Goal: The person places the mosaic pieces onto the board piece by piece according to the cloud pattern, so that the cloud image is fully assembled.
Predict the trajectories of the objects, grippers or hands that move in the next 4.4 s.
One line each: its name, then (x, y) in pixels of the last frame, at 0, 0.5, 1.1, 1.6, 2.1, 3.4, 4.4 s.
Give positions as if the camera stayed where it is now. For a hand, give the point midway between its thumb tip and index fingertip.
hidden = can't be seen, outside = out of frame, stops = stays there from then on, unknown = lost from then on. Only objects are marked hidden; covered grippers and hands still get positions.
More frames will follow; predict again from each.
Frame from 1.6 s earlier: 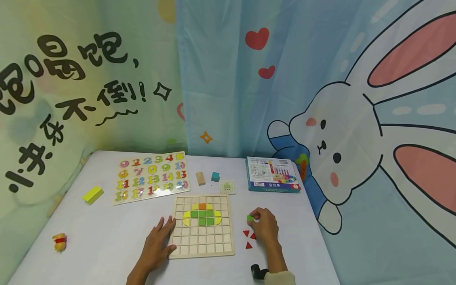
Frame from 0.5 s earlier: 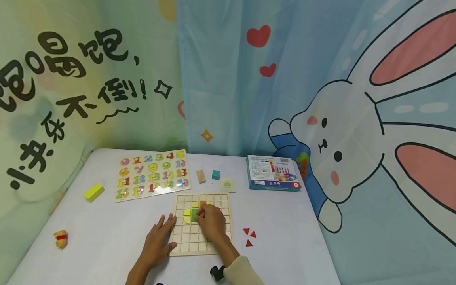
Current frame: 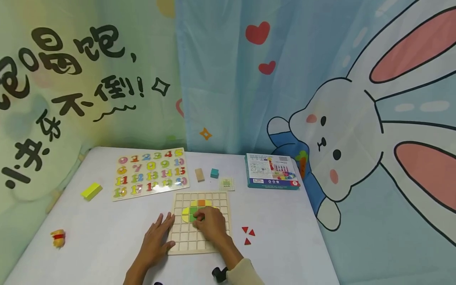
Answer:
red triangle mosaic tile: (245, 230) (245, 228) (246, 227) (233, 224) (218, 224) (191, 228) (193, 227)
right hand: (201, 217) (239, 220) (248, 225) (236, 222) (223, 221) (197, 225) (200, 222)

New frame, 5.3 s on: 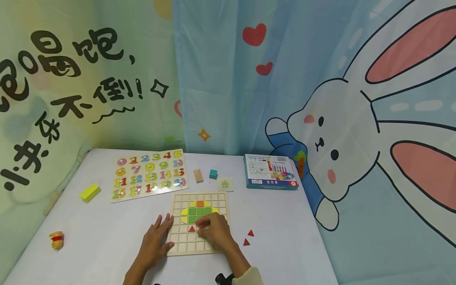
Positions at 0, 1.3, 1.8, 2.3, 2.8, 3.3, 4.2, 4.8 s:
red triangle mosaic tile: (247, 243) (235, 242) (235, 243) (232, 236) (214, 227) (201, 226) stops
right hand: (204, 225) (242, 237) (240, 243) (235, 235) (218, 224) (206, 222) (206, 225) (217, 228)

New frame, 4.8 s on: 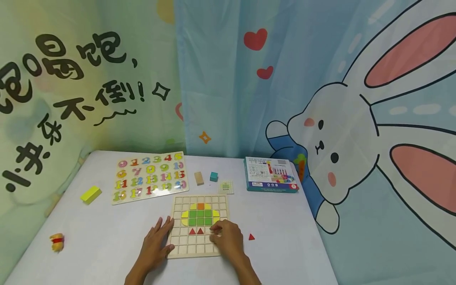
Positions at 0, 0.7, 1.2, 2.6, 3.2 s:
red triangle mosaic tile: (252, 237) (251, 237) (242, 231) (215, 227) (211, 230)
right hand: (218, 230) (254, 236) (245, 229) (220, 224) (217, 226)

